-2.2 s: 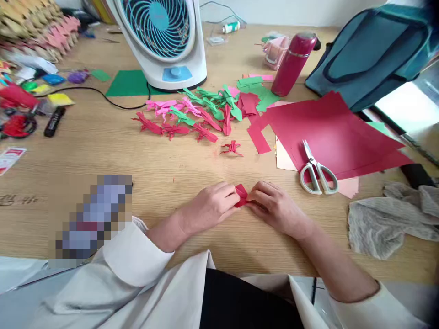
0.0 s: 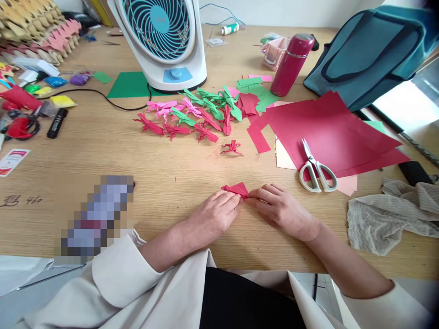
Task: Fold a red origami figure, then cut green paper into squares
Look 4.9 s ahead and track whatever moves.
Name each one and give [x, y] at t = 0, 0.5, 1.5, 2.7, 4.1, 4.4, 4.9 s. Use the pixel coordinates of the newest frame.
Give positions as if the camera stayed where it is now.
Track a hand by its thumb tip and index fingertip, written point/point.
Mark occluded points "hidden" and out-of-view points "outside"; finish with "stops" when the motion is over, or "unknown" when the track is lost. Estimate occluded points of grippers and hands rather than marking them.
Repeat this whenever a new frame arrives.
partly folded red origami paper: [237, 190] [238, 190] [238, 190] [246, 192] [250, 189] [248, 191] [244, 202]
left hand: [235, 211]/[243, 205] [231, 212]/[243, 204] [229, 213]/[239, 202] [229, 197]/[239, 190] [245, 189]/[251, 193] [237, 186]/[246, 191] [240, 190]/[250, 194]
right hand: [256, 207]/[242, 204] [259, 209]/[245, 206] [255, 208]/[241, 202] [253, 194]/[253, 194] [251, 204]/[245, 206] [265, 194]/[255, 189] [250, 206]/[247, 208]

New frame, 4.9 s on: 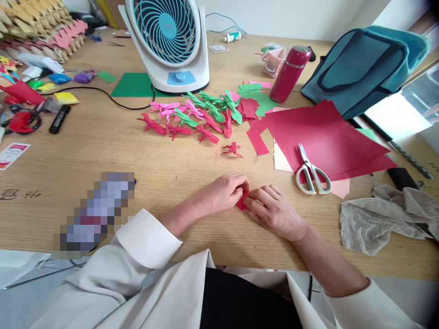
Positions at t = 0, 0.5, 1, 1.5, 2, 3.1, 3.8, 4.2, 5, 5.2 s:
partly folded red origami paper: [243, 201] [243, 196] [243, 195] [242, 194] [241, 198] [247, 195] [251, 193] [246, 168] [234, 178] [234, 178]
left hand: [239, 190]/[248, 194] [231, 199]/[240, 203] [236, 200]/[237, 203] [236, 197]/[236, 202] [236, 197]/[241, 200] [239, 199]/[242, 196] [245, 198]/[238, 201] [246, 179]/[234, 184] [240, 177]/[234, 181] [239, 177]/[231, 181]
right hand: [249, 206]/[245, 207] [247, 205]/[245, 205] [249, 202]/[248, 207] [248, 200]/[248, 202] [249, 199]/[245, 201] [246, 201]/[245, 191] [252, 191]/[250, 184] [247, 173]/[253, 179] [237, 178]/[240, 185] [238, 177]/[241, 188]

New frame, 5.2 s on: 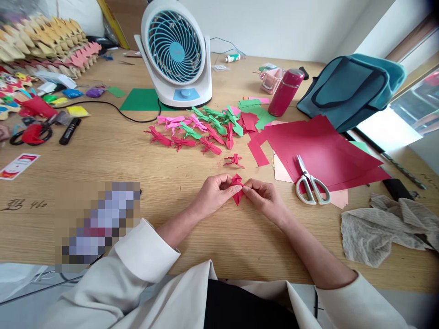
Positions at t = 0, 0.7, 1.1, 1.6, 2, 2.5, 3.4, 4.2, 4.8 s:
left hand: [242, 187]/[235, 192] [238, 180]/[232, 185] [242, 183]/[236, 189] [239, 181]/[232, 187] [237, 180]/[230, 186] [241, 184]/[234, 190] [238, 181]/[229, 188] [236, 179]/[228, 185] [241, 185]/[236, 190]
right hand: [241, 188]/[244, 199] [236, 196]/[241, 203] [237, 193]/[242, 201] [235, 195]/[242, 205] stops

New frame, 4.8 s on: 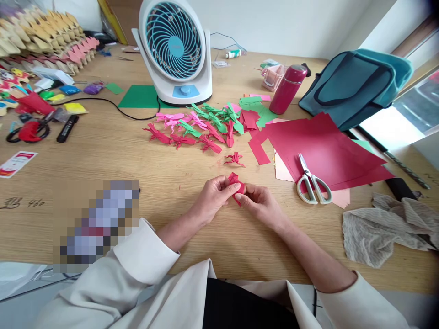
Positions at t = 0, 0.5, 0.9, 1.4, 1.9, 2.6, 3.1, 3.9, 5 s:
right hand: [235, 197]/[238, 203] [234, 199]/[245, 207] [233, 197]/[246, 207] [237, 194]/[242, 203] [237, 194]/[241, 206] [242, 187]/[244, 200] [244, 186]/[243, 195] [243, 188]/[243, 191] [244, 189]/[242, 186]

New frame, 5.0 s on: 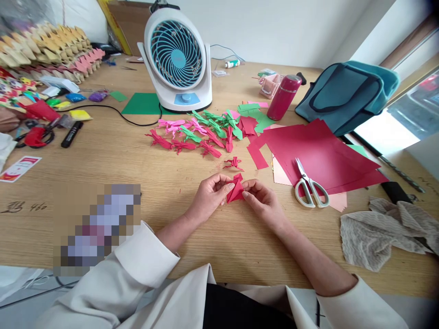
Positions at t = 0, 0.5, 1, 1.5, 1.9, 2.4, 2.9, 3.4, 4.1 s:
partly folded red origami paper: [236, 189] [236, 188] [237, 190] [238, 190] [237, 191] [236, 191] [233, 192] [235, 195] [236, 200]
left hand: [235, 184]/[232, 186] [238, 185]/[235, 187] [237, 187]/[237, 187] [237, 198]/[241, 178] [236, 201]/[241, 176] [236, 197]/[242, 180] [237, 188]/[233, 190] [239, 193]/[231, 197] [242, 196]/[236, 196]

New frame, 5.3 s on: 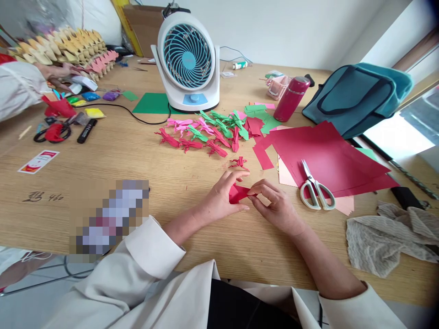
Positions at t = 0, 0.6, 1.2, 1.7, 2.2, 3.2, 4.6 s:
partly folded red origami paper: [239, 193] [241, 192] [246, 194] [247, 196] [241, 190] [240, 196] [240, 196]
left hand: [248, 208]/[251, 176] [242, 195]/[249, 190] [239, 193]/[246, 189] [243, 194]/[246, 192] [240, 192]/[243, 188] [244, 197]/[248, 196] [243, 195]/[244, 192]

